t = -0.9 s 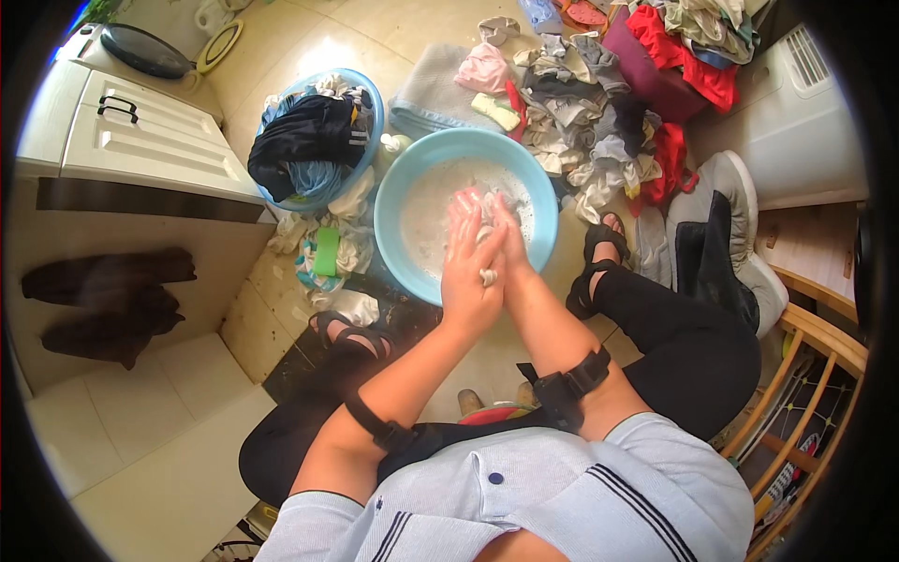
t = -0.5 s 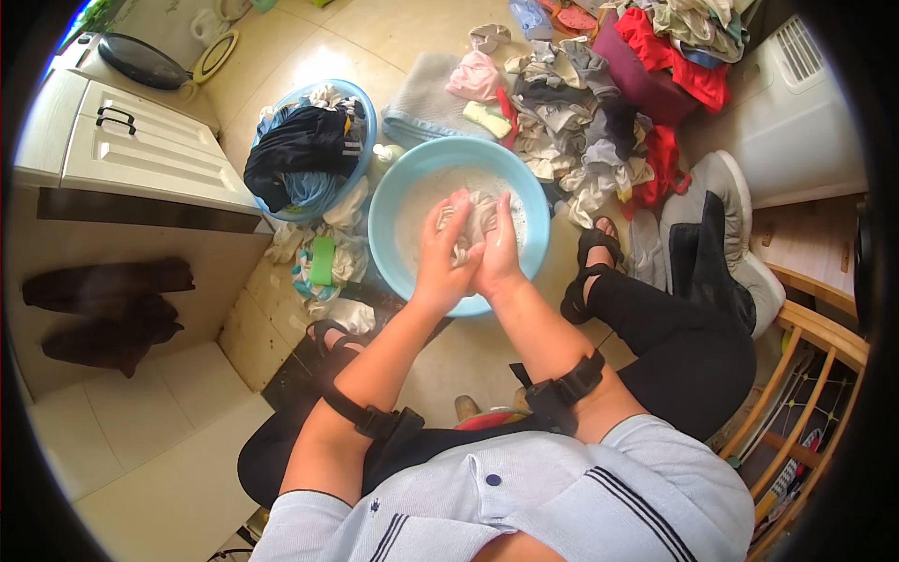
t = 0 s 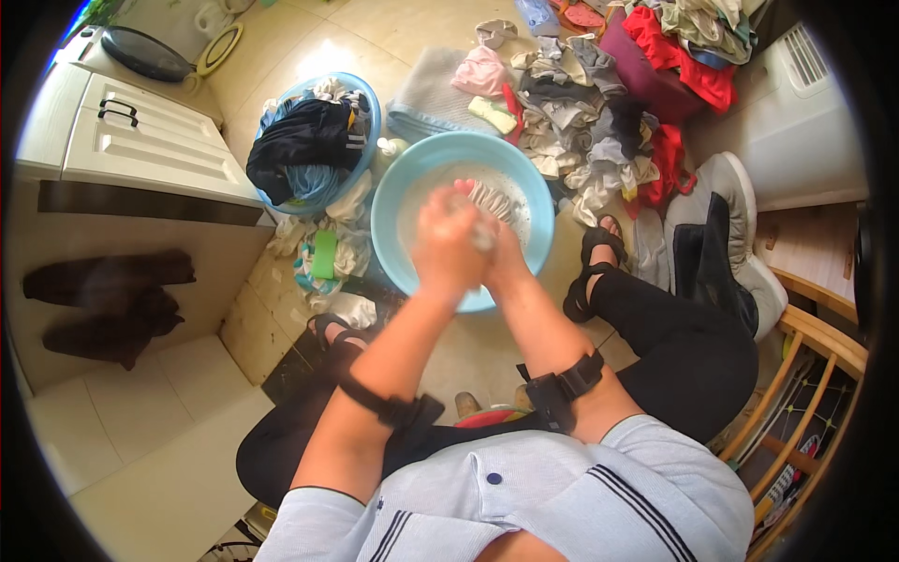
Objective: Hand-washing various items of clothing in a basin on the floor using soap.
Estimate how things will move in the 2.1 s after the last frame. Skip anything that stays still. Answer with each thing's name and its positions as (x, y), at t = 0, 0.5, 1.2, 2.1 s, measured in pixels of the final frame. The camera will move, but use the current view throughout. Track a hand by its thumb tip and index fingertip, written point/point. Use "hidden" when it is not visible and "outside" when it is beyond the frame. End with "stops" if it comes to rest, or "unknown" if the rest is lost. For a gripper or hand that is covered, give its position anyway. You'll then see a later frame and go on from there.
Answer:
left hand: (489, 224)/(477, 219) (458, 191)/(450, 195) (488, 244)/(460, 209) (476, 201)/(469, 184)
right hand: (473, 213)/(460, 189) (468, 213)/(445, 203) (506, 183)/(491, 177) (484, 203)/(461, 197)

